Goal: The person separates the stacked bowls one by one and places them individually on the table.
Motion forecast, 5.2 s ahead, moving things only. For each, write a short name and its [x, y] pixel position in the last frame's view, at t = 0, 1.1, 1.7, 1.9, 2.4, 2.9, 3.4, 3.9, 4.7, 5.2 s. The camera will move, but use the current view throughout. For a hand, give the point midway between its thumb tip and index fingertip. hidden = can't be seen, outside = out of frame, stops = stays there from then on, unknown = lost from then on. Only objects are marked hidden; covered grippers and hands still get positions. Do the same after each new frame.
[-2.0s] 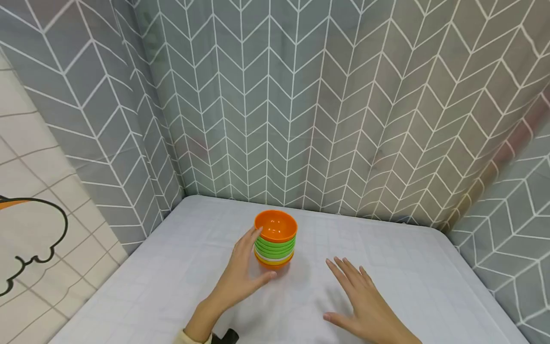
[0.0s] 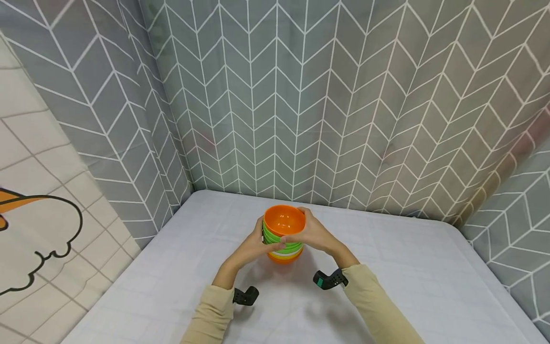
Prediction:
orange plastic bowl: [284, 221] [319, 214] [333, 243] [332, 248] [333, 255] stops
right hand: [286, 223] [321, 218] [335, 246] [335, 250] [335, 257] [337, 259] [337, 260] [341, 257] [320, 240] [291, 226]

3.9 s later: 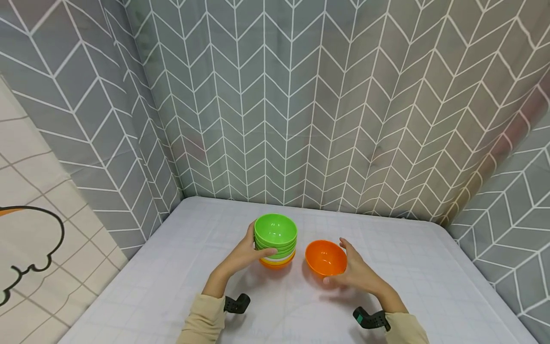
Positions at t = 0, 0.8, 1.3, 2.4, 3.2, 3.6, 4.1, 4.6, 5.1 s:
green plastic bowl: [275, 230] [275, 230] [275, 230] [274, 229] [278, 223] [291, 222] [317, 227] [339, 237] [368, 247]
right hand: [332, 260] [311, 244] [282, 230] [277, 228] [279, 224] [294, 220] [319, 225] [343, 235] [373, 247]

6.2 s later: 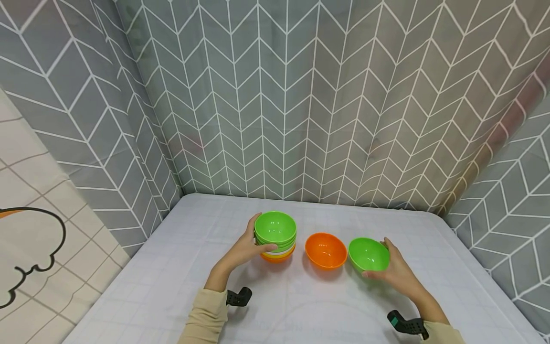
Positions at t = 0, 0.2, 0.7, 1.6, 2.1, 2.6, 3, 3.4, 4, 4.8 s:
green plastic bowl: [276, 227] [276, 227] [276, 227] [269, 225] [270, 226] [273, 220] [284, 213] [305, 222] [331, 236] [378, 239]
right hand: [376, 258] [375, 256] [346, 230] [276, 228] [273, 234] [273, 227] [285, 219] [306, 225] [337, 238] [383, 242]

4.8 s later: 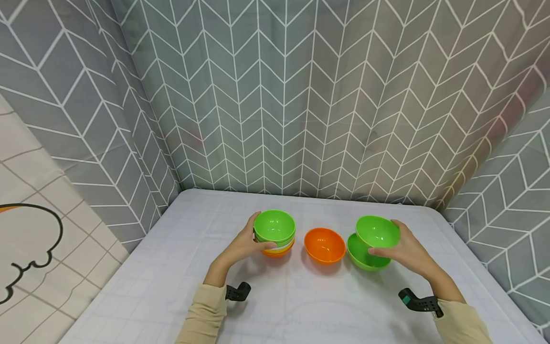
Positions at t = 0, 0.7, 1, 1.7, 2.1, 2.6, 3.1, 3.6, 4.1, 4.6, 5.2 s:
green plastic bowl: [377, 233] [411, 239] [414, 245] [414, 253] stops
right hand: [382, 236] [415, 244] [421, 251] [420, 258] [423, 256] [406, 238] [343, 217] [285, 224] [274, 228] stops

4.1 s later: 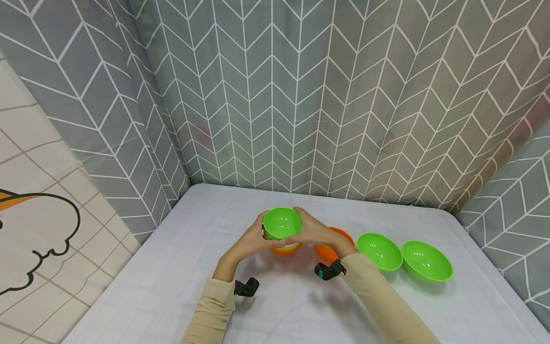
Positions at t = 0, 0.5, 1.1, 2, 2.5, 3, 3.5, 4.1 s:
green plastic bowl: [282, 224] [282, 223] [282, 223] [294, 214] [320, 230] [333, 257] [338, 280] [337, 288]
right hand: [283, 228] [284, 228] [283, 228] [294, 218] [320, 233] [337, 259] [340, 284] [340, 293]

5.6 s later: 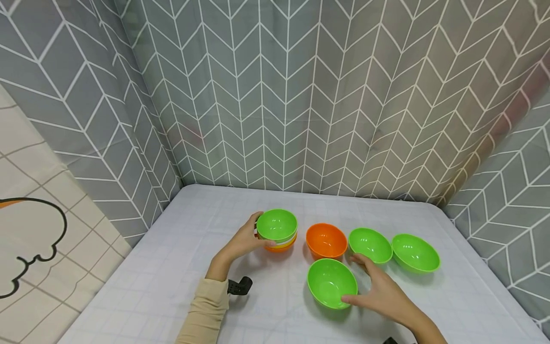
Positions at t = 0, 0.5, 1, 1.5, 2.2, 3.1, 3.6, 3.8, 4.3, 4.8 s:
green plastic bowl: [277, 225] [277, 225] [277, 225] [277, 225] [272, 224] [273, 223] [280, 218] [290, 219] [310, 226] [326, 237]
right hand: [346, 277] [327, 250] [298, 228] [285, 225] [275, 233] [275, 232] [282, 226] [291, 226] [310, 230] [329, 240]

